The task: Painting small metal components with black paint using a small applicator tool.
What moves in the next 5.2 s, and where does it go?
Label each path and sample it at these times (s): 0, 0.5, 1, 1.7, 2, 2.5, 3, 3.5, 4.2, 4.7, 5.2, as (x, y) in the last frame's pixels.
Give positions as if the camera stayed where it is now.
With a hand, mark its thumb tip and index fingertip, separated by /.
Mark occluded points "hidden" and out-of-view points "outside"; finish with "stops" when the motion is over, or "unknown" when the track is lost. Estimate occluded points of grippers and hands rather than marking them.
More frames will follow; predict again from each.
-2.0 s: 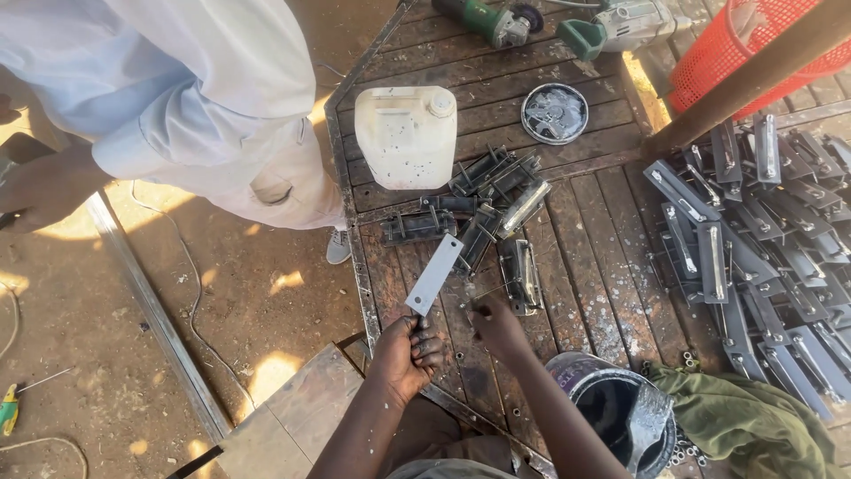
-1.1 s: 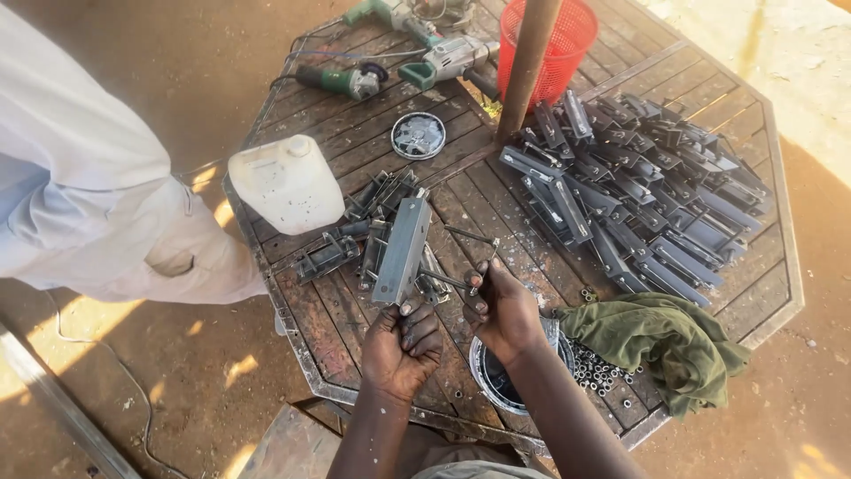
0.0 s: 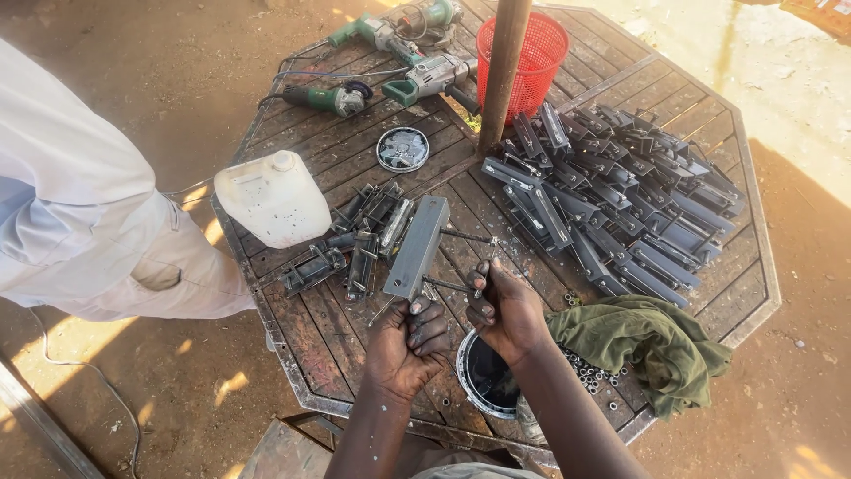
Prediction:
grey metal angle bracket: (416, 247) (440, 258) (452, 292) (460, 354) (417, 262) (387, 268) (384, 287) (405, 305) (375, 301) (395, 315) (396, 327)
metal bar with two bolts: (479, 262) (470, 273) (491, 278) (441, 350) (431, 257) (398, 288) (409, 309) (407, 312) (371, 315) (392, 317) (397, 315)
paintbrush with rag-wrapped handle: (529, 420) (529, 420) (529, 420) (529, 420) (529, 420) (529, 420) (529, 420) (529, 420) (531, 374) (532, 371) (550, 355)
left hand: (416, 304)/(412, 313) (434, 311)/(432, 319) (439, 339)/(441, 345) (428, 359)/(435, 377) (328, 272)/(344, 291) (373, 300)/(416, 297) (371, 321)/(410, 295) (415, 326)/(419, 301) (382, 358)/(323, 289) (400, 367)/(356, 309) (388, 358)/(395, 327)
right hand: (491, 262)/(488, 275) (473, 274)/(483, 272) (495, 284)/(499, 285) (462, 333)/(455, 328) (436, 253)/(455, 265) (421, 273)/(414, 296) (415, 300)/(410, 324) (409, 317)/(395, 334) (522, 335)/(546, 358) (515, 358)/(549, 375) (535, 346)/(541, 346)

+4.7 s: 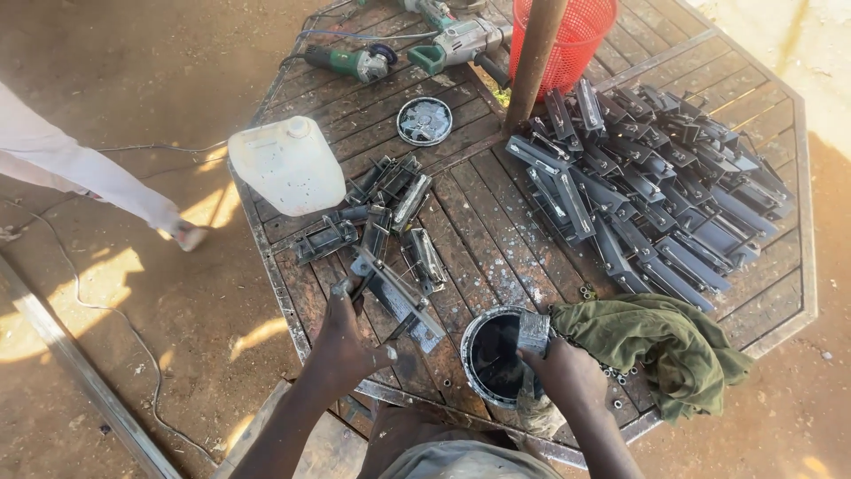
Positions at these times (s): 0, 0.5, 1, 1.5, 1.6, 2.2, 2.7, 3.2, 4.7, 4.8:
grey metal angle bracket: (398, 298) (399, 309) (409, 330) (414, 307) (412, 300) (417, 312) (417, 305) (414, 315) (439, 314) (438, 312)
metal bar with two bolts: (395, 299) (401, 298) (414, 311) (418, 293) (420, 295) (430, 303) (430, 306) (430, 308) (457, 307) (455, 306)
paintbrush with rag-wrapped handle: (535, 366) (559, 351) (545, 337) (559, 323) (560, 325) (539, 331) (503, 330) (571, 331) (587, 351) (584, 354)
left hand: (398, 352)/(359, 288) (388, 341)/(398, 309) (381, 345)/(407, 322) (393, 325)/(416, 303) (398, 312)/(412, 303) (379, 301)/(409, 319) (376, 288)/(412, 306) (376, 305)/(401, 307) (393, 291)/(431, 314) (392, 290)/(431, 315)
right hand: (518, 351)/(552, 371) (540, 342)/(547, 341) (553, 380)/(546, 344) (564, 367)/(560, 335) (569, 349)/(569, 326) (528, 348)/(526, 336) (503, 339)/(503, 333) (561, 337)/(554, 357) (574, 320)/(564, 330) (574, 323)/(567, 333)

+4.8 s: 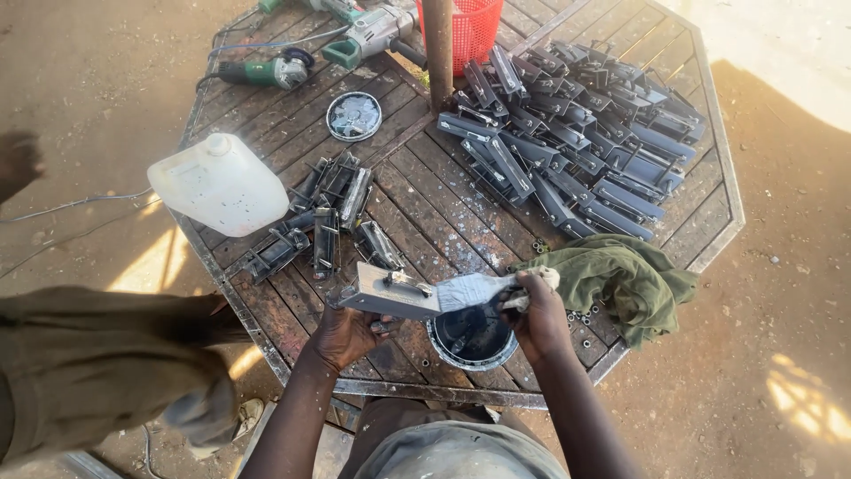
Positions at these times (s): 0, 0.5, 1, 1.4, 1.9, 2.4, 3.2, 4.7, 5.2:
grey metal angle bracket: (391, 293) (391, 285) (401, 270) (421, 271) (392, 254) (418, 279) (396, 276) (452, 258) (473, 252)
metal bar with two bolts: (407, 283) (404, 273) hidden hidden hidden hidden (403, 297) (440, 261) (476, 238)
paintbrush with rag-wrapped handle: (495, 287) (506, 289) (523, 278) (492, 249) (514, 288) (477, 242) (524, 283) (525, 280) (541, 277)
left hand: (340, 282)/(385, 298) (346, 279)/(381, 290) (373, 265)/(408, 301) (389, 274)/(417, 303) (354, 257)/(391, 291) (393, 298)/(417, 323) (415, 311)/(363, 264) (405, 275)/(406, 257) (433, 279)/(432, 275)
right hand: (521, 274)/(517, 285) (530, 282)/(522, 293) (545, 280)/(543, 284) (519, 249)/(514, 256) (535, 287)/(536, 289) (483, 233)/(477, 240) (554, 263)/(548, 276) (488, 263)/(479, 258) (502, 258)/(496, 253)

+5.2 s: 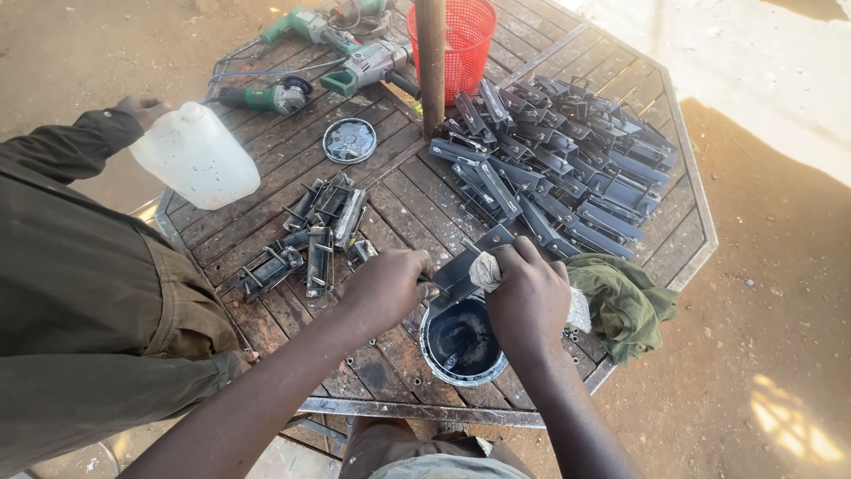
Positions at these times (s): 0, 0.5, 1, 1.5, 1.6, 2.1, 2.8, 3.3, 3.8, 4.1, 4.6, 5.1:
grey metal angle bracket: (465, 266) (450, 252) (447, 279) (459, 276) (461, 278) (457, 280) (460, 289) (439, 285) (332, 324) (318, 332) (319, 311) (308, 287)
metal bar with two bolts: (468, 253) (464, 241) (464, 291) (474, 289) (476, 289) (474, 293) (474, 301) (458, 270) (328, 362) (318, 365) stops
paintbrush with rag-wrapped handle: (529, 289) (578, 271) (543, 268) (545, 288) (542, 289) (544, 302) (559, 307) (575, 317) (524, 302) (492, 321) (490, 330) (490, 330)
left hand: (427, 293)/(425, 289) (415, 279)/(416, 274) (401, 272)/(413, 267) (413, 271)/(422, 266) (416, 272)/(425, 267) (413, 273)/(420, 271) (413, 281)/(421, 278) (406, 287)/(407, 287) (321, 321)/(323, 334) (316, 350)/(323, 351) (318, 329)/(322, 328) (294, 298)/(302, 295)
right hand: (493, 271)/(487, 266) (608, 234)/(579, 261) (564, 244)/(562, 264) (567, 264)/(566, 288) (564, 266)/(562, 292) (570, 284)/(567, 306) (572, 292)/(568, 319) (596, 296)/(585, 314) (539, 290)/(533, 294) (500, 353)/(489, 325) (521, 409)/(506, 337) (390, 302)/(385, 288)

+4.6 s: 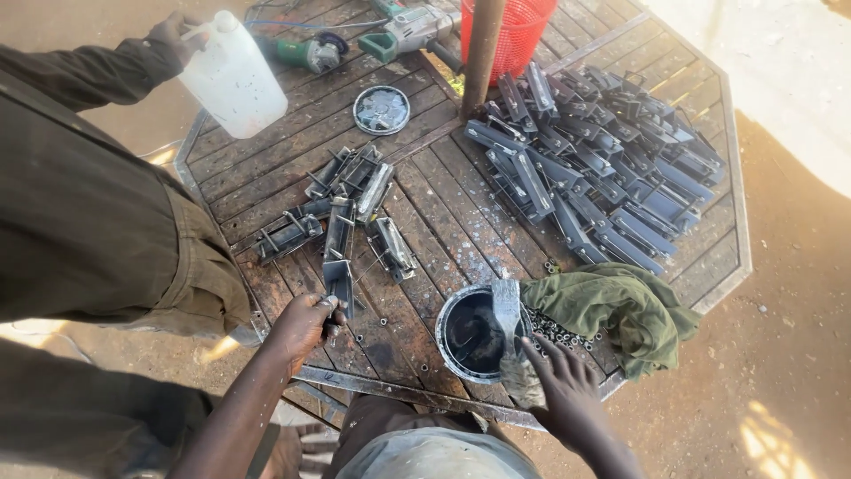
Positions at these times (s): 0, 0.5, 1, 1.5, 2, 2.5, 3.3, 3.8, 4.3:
grey metal angle bracket: (338, 287) (331, 262) (328, 217) (358, 198) (443, 204) (484, 213) (485, 214) (485, 216) (489, 221)
metal bar with two bolts: (334, 335) (334, 335) (357, 245) (409, 224) (512, 226) (538, 242) (523, 235) (516, 233) (510, 230)
left hand: (335, 306)/(339, 305) (314, 271)/(321, 268) (325, 219)/(331, 223) (334, 188)/(345, 198) (425, 192)/(434, 199) (473, 213)/(478, 220) (474, 211)/(479, 217) (473, 211)/(478, 219) (477, 221)/(482, 224)
right hand: (530, 413)/(526, 340) (411, 288)/(407, 272) (375, 272)/(373, 273) (425, 254)/(430, 247) (497, 246)/(501, 249) (520, 257)/(524, 261) (510, 254)/(514, 260) (504, 250)/(509, 249) (497, 245)/(517, 239)

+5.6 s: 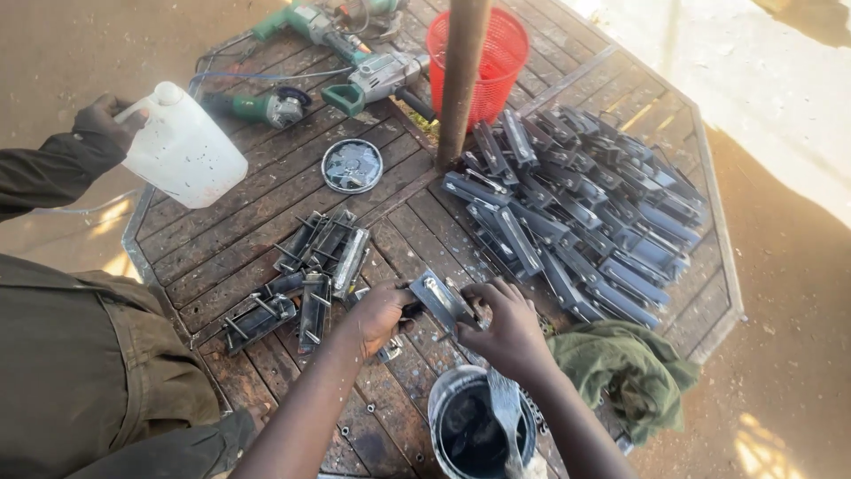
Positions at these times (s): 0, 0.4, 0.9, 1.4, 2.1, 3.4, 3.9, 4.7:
grey metal angle bracket: (443, 305) (442, 228) (442, 205) (447, 216) stops
metal bar with two bolts: (443, 297) (440, 223) (442, 200) (448, 212) stops
paintbrush with rag-wrapped handle: (511, 426) (511, 426) (511, 426) (511, 426) (511, 426) (525, 312) (521, 305) (521, 305)
open can of black paint: (480, 424) (480, 424) (480, 424) (480, 424) (477, 424) (493, 305) stops
shiny metal bracket with bolts: (350, 261) (357, 243) (362, 253) (388, 302) (395, 426) (381, 423) (433, 383) (460, 425)
left hand: (423, 294)/(433, 294) (365, 251)/(364, 258) (363, 256)/(354, 255) (369, 283)/(379, 280) (372, 403)/(370, 403) (354, 406)/(349, 399) (412, 361)/(402, 358) (468, 411)/(454, 410)
right hand: (454, 330)/(464, 294) (439, 239)/(458, 225) (442, 222)/(449, 195) (421, 293)/(422, 275) (511, 428)/(523, 394) (526, 313)/(532, 316) (504, 363)/(506, 368) (472, 438)/(474, 436)

